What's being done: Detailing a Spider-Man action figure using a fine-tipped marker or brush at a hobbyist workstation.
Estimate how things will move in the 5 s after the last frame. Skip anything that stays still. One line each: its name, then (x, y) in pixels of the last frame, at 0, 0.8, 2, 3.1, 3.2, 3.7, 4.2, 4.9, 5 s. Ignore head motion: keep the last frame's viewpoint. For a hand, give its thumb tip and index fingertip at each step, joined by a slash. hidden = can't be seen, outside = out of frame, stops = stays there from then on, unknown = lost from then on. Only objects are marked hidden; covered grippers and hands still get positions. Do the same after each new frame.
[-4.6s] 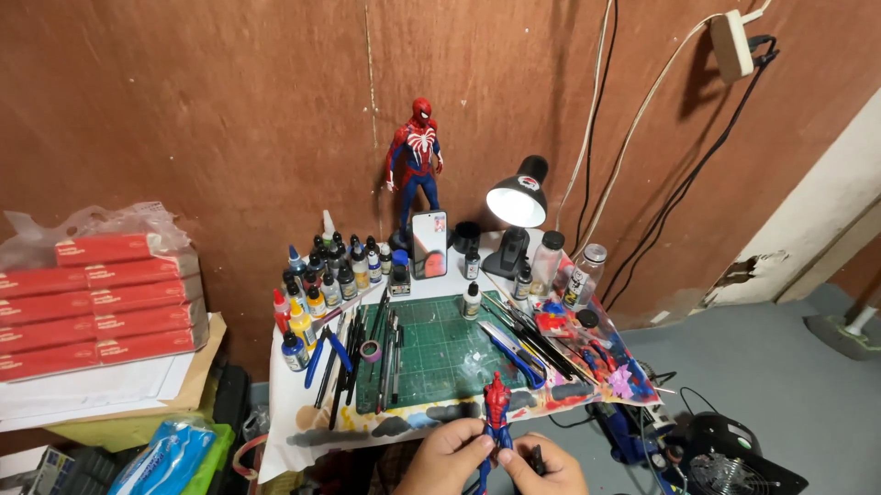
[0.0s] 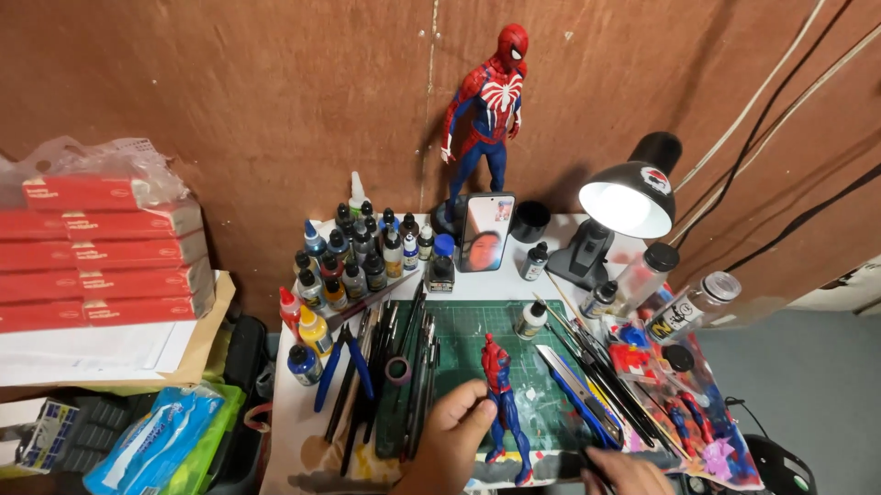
small Spider-Man action figure: (504, 401) (481, 400) (463, 403) (466, 404) (466, 404) (468, 404) (469, 402) (462, 407) (456, 406)
left hand: (493, 404)/(501, 416) (473, 404)/(491, 391) (453, 405)/(478, 396) (457, 406)/(474, 390) (457, 406)/(475, 390) (459, 407)/(475, 388) (461, 406)/(477, 389) (456, 408)/(473, 398) (455, 407)/(469, 397)
right hand: (578, 459)/(579, 438) (508, 379)/(500, 361) (465, 315)/(460, 300) (463, 319)/(458, 306) (464, 320)/(459, 306) (464, 317)/(459, 304) (465, 331)/(464, 317) (493, 423)/(487, 403) (496, 446)/(492, 422)

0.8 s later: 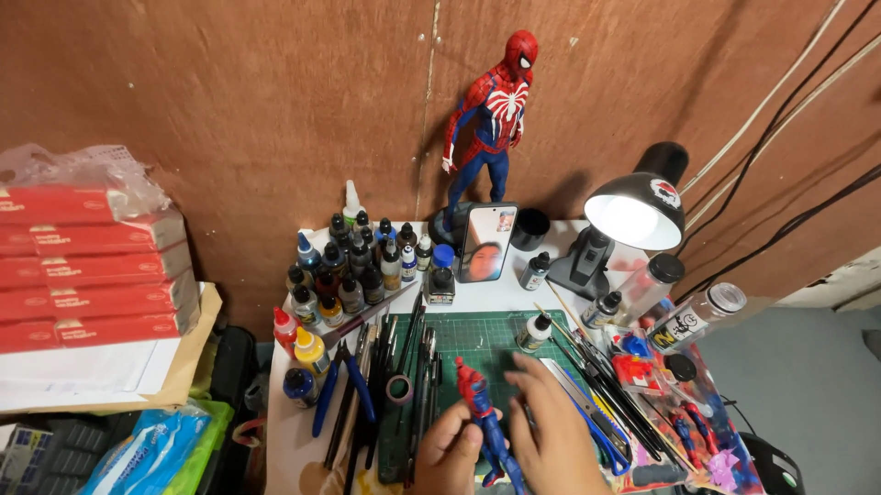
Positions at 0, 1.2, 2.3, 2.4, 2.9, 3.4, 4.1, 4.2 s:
small Spider-Man action figure: (486, 424) (467, 427) (469, 426) (469, 427) (472, 426) (472, 423) (465, 430) (459, 429)
smartphone: (486, 243) (481, 250) (478, 250) (478, 250) (477, 251) stops
left hand: (478, 429)/(495, 412) (457, 429)/(481, 418) (460, 430)/(476, 410) (460, 429)/(477, 410) (462, 430)/(477, 408) (464, 429)/(479, 409) (460, 432)/(476, 421) (458, 430)/(472, 419)
right hand: (514, 402)/(506, 382) (466, 331)/(460, 316) (464, 336)/(459, 321) (465, 337)/(459, 321) (466, 334)/(459, 319) (466, 348)/(465, 333) (500, 448)/(492, 427) (504, 474)/(498, 446)

